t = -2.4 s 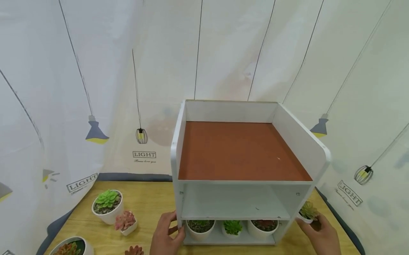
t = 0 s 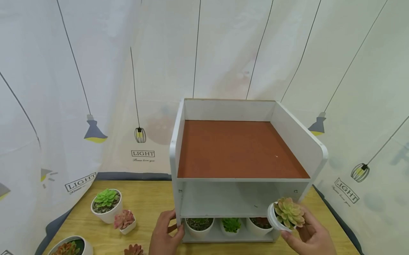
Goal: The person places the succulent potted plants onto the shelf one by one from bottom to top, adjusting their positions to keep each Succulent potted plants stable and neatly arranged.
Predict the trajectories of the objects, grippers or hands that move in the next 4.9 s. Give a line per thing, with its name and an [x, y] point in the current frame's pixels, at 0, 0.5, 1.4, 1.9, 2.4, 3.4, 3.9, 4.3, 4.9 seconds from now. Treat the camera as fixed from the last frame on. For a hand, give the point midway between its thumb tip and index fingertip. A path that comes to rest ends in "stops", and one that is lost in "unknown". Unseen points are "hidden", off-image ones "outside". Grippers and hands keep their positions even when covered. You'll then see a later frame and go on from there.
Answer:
yellow-green succulent in small white pot: [285, 215] [245, 216] [211, 212] [206, 208] [202, 207] [197, 198] [196, 194] stops
right hand: [280, 209] [242, 210] [210, 207] [207, 205] [203, 203] [199, 197] [200, 195] [200, 194] [203, 193]

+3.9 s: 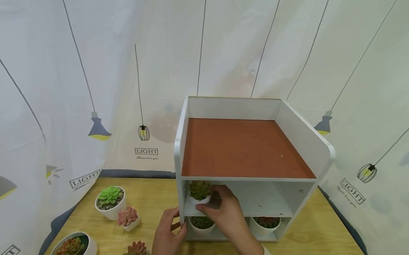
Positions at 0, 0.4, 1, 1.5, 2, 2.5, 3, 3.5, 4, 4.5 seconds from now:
right hand: [203, 193] [203, 193] [206, 192] [226, 190] [256, 188] [294, 190] [301, 188] [292, 193] [291, 197] [291, 197]

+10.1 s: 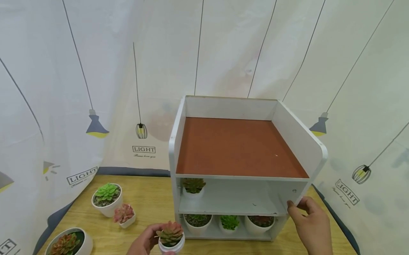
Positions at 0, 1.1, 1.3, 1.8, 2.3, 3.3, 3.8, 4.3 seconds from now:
red-tipped succulent in small round white pot: [171, 238] [214, 220] [220, 215] [227, 205] [230, 202] [227, 192] stops
left hand: [172, 228] [215, 212] [221, 210] [227, 200] [230, 199] [226, 193] [224, 191] [224, 191]

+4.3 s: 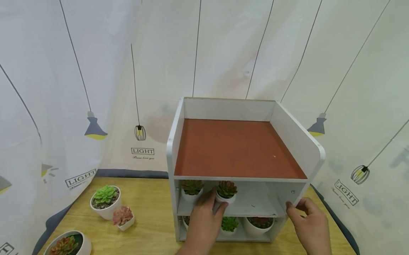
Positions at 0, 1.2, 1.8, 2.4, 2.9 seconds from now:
left hand: [223, 192] [222, 200] [210, 199] [171, 195] [135, 191]

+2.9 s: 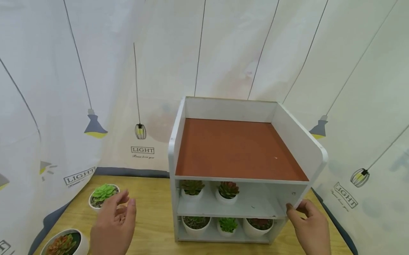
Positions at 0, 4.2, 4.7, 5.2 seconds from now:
orange succulent in wide white pot: [65, 244] hidden hidden [72, 239]

